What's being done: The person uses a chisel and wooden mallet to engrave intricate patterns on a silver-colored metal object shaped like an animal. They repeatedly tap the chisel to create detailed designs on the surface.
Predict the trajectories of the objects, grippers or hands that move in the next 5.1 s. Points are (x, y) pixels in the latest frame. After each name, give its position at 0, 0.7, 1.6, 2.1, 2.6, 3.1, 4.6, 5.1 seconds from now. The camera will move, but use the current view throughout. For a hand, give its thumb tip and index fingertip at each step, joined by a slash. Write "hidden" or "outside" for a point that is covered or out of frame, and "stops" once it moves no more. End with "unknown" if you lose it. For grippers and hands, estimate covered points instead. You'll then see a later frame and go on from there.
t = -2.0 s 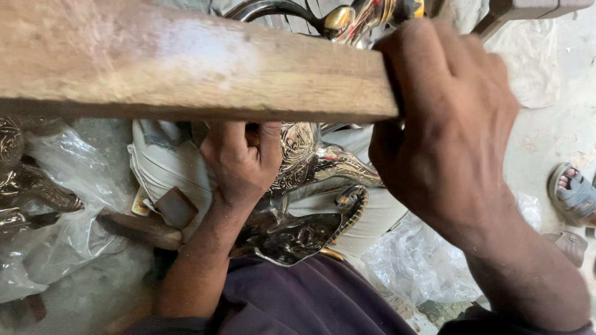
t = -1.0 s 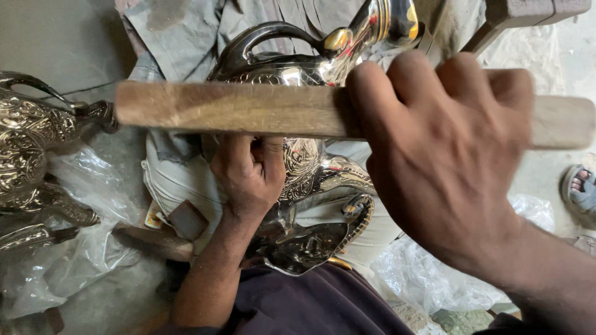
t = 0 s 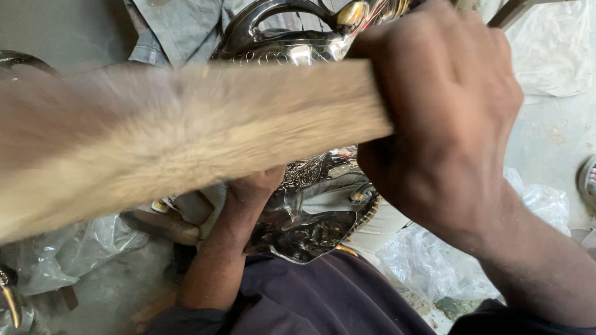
wooden mallet stick: (261, 121) (252, 147) (263, 90) (461, 137) (507, 117) (435, 121) (318, 72) (315, 68)
thin metal chisel: hidden hidden hidden (220, 108) (363, 99) (365, 106) hidden hidden
small square sharpening stone: (193, 206) (193, 206) (193, 206) (193, 206) (193, 206) (193, 206) (207, 213) (345, 129)
left hand: (268, 124)/(254, 117) (278, 126)/(266, 118) (281, 117)/(268, 113) (246, 112)/(223, 91) (354, 119)/(373, 85) (352, 120)/(376, 93) (212, 231)/(181, 200) (344, 160)/(333, 90)
right hand: (399, 95)/(389, 80) (371, 117)/(377, 100) (393, 74)/(396, 55) (416, 194)/(427, 194) (425, 191)/(459, 168) (401, 187)/(431, 174) (318, 162)/(347, 121) (372, 187)/(376, 134)

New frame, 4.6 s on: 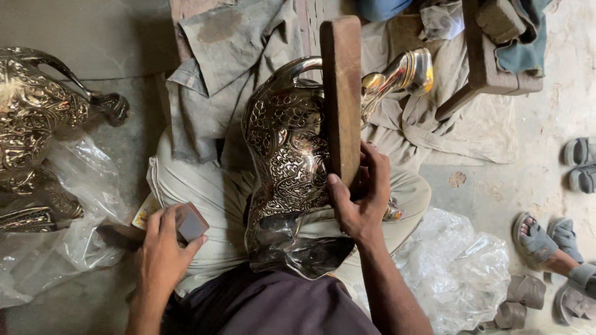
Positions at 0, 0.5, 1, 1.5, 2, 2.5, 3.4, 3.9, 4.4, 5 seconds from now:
wooden mallet stick: (343, 102) (344, 98) (347, 94) (341, 96) (339, 89) (334, 97) (335, 99) (337, 99) (340, 108) (332, 98)
thin metal chisel: hidden hidden hidden (365, 187) (360, 180) (359, 168) (360, 166) (365, 159) (364, 167) (365, 171)
small square sharpening stone: (190, 223) (350, 151) (348, 145) (345, 154) (348, 155) (348, 162) (357, 155) (361, 153) (360, 163) (354, 156)
left hand: (206, 237)/(179, 203) (356, 175)/(365, 117) (359, 168)/(360, 112) (359, 182)/(358, 105) (358, 177)/(356, 101) (347, 173)/(350, 106) (344, 167)/(344, 103) (345, 170)/(343, 108) (347, 180)/(344, 111) (346, 175)/(335, 100)
right hand: (331, 176)/(361, 144) (380, 199)/(380, 158) (347, 166)/(369, 146) (370, 197)/(391, 194) (354, 200)/(366, 176) (365, 182)/(368, 163) (372, 169)/(369, 162) (376, 171)/(373, 167) (376, 164)/(373, 158) (379, 167)/(376, 160)

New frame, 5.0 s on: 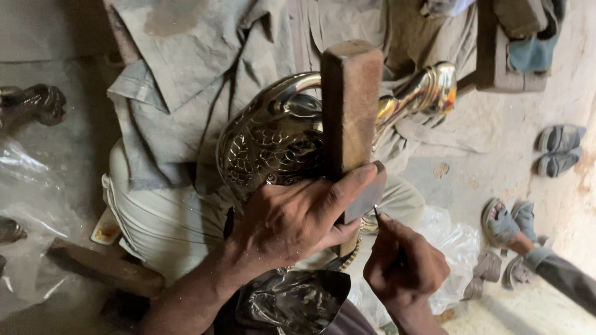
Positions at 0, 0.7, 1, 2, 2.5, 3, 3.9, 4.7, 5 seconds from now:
wooden mallet stick: (350, 135) (349, 144) (355, 143) (349, 145) (346, 139) (353, 147) (345, 140) stops
thin metal chisel: (378, 217) (375, 220) (378, 218) (375, 220) (377, 191) (370, 223) (374, 208) (374, 219) (374, 218)
right hand: (394, 213)/(393, 206) (391, 210)/(388, 205) (391, 213)/(391, 209) (392, 216)/(389, 208) (389, 216)/(388, 209) (387, 219)/(385, 212) (388, 216)/(386, 208) (371, 236)/(386, 218) (377, 227)/(384, 215)

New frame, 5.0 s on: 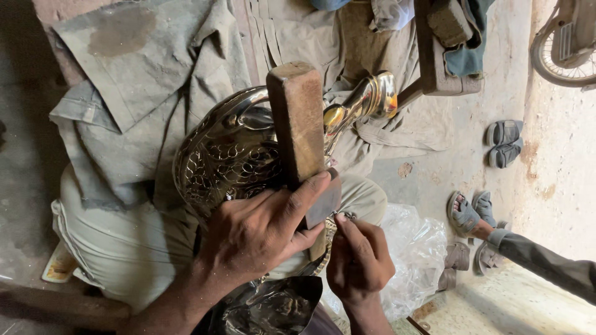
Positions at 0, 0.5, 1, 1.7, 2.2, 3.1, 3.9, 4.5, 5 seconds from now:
thin metal chisel: (337, 219) (337, 206) hidden hidden hidden hidden hidden hidden hidden
small square sharpening stone: (323, 202) (323, 200) (321, 200) (324, 201) (319, 197) (326, 190) (322, 198) stops
left hand: (316, 228)/(316, 169) (311, 234)/(319, 168) (315, 228)/(316, 165) (311, 220)/(319, 164) (317, 221)/(315, 164) (307, 206)/(318, 168) (311, 221)/(316, 168) (311, 211)/(314, 167) (316, 220)/(314, 170)
right hand: (341, 227)/(344, 215) (342, 215)/(345, 205) (346, 211)/(345, 202) (343, 211)/(343, 202) (342, 209)/(341, 200) (336, 218)/(335, 211) (340, 208)/(337, 204) (343, 208)/(338, 200) (341, 206)/(335, 200)

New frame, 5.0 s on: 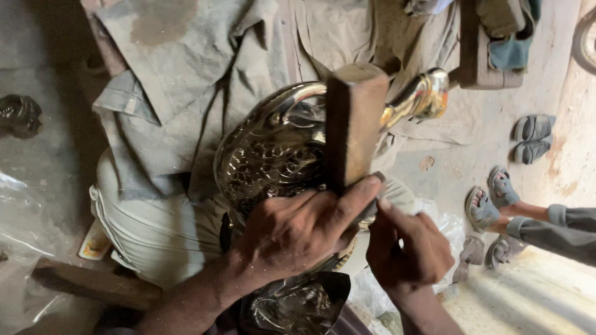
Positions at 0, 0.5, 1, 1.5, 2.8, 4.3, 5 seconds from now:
wooden mallet stick: (353, 140) (332, 143) (322, 142) (328, 149) (318, 149) (330, 150) (329, 151)
thin metal chisel: hidden (370, 224) (362, 227) (374, 235) (375, 215) (378, 197) (374, 203)
left hand: (359, 223)/(370, 175) (352, 230)/(372, 176) (351, 228)/(369, 174) (350, 232)/(367, 174) (352, 229)/(378, 175) (356, 227)/(378, 176) (358, 220)/(377, 175)
right hand: (385, 210)/(382, 204) (363, 239)/(374, 220) (360, 240)/(373, 224) (368, 240)/(378, 228) (378, 219)/(391, 211) (383, 217)/(392, 210) (383, 218)/(389, 211)

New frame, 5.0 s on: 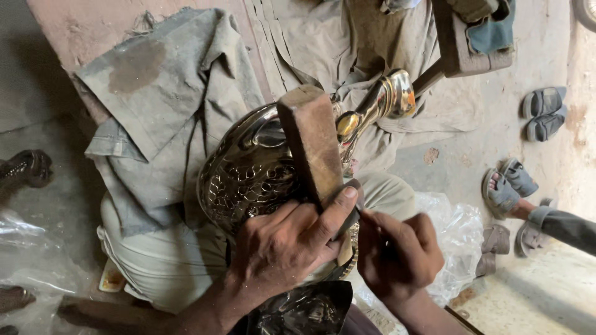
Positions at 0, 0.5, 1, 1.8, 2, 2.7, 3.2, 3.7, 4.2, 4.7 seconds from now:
wooden mallet stick: (317, 163) (331, 165) (327, 159) (354, 152) (328, 154) (331, 205) (331, 205) (331, 205) (347, 198) (418, 174)
thin metal chisel: (360, 212) (360, 228) (364, 215) (359, 214) (358, 214) (350, 264) (372, 290) outside (220, 280) (359, 190)
small square sharpening stone: (349, 214) (359, 212) (353, 206) (358, 215) (340, 226) (61, 224) hidden hidden hidden hidden
left hand: (345, 231)/(348, 187) (344, 239)/(356, 190) (338, 221)/(350, 182) (347, 218)/(352, 185) (340, 230)/(339, 196) (89, 224)/(41, 217) (219, 289)/(211, 272) outside (242, 276)/(222, 267) (353, 206)/(373, 176)
right hand: (372, 226)/(374, 219) (367, 219)/(372, 215) (372, 222)/(376, 217) (373, 220)/(373, 216) (361, 229)/(373, 216) (352, 274)/(351, 258) (363, 304)/(386, 274) (367, 262)/(378, 246) (341, 269)/(349, 243) (380, 246)/(402, 220)

